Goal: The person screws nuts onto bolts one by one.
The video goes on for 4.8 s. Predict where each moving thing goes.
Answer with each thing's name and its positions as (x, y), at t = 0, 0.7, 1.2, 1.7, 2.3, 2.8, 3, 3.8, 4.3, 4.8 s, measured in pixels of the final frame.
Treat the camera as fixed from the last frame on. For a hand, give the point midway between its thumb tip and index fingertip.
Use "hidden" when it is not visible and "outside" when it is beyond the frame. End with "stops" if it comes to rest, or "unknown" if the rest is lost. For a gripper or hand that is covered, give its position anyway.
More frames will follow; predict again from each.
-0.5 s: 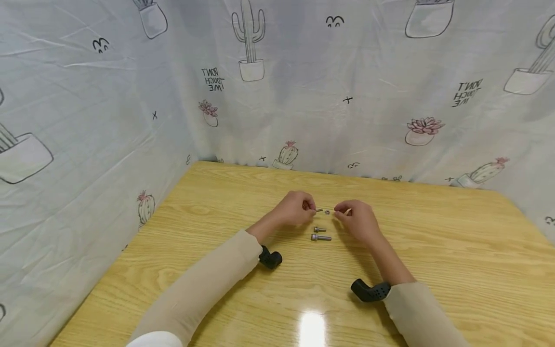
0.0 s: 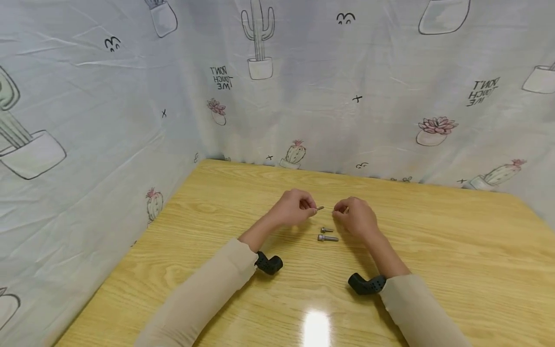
small silver bolt: (319, 208) (318, 213) (323, 210) (332, 208) (332, 206) (335, 209) (337, 210) (332, 204) (335, 207) (331, 202)
left hand: (314, 213) (313, 218) (318, 215) (327, 213) (327, 210) (330, 214) (332, 214) (327, 209) (330, 210) (327, 206)
right hand: (332, 213) (333, 212) (331, 204) (336, 205) (336, 207) (340, 212) (343, 213) (337, 207) (341, 207) (335, 205)

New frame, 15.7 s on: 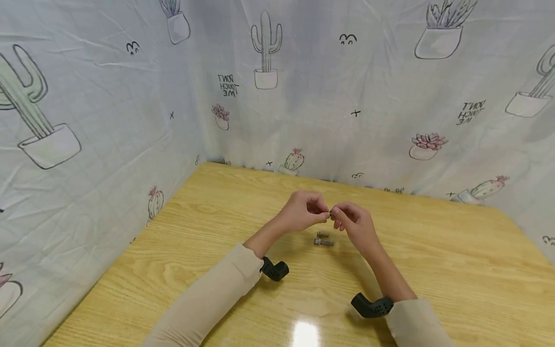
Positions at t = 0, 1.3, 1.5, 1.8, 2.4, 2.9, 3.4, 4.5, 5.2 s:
small silver bolt: (331, 214) (333, 218) (337, 223) (338, 215) (333, 212) (338, 223) (333, 212) (332, 212) hidden
left hand: (327, 216) (329, 222) (332, 226) (332, 220) (328, 216) (333, 227) (328, 216) (328, 216) (333, 222)

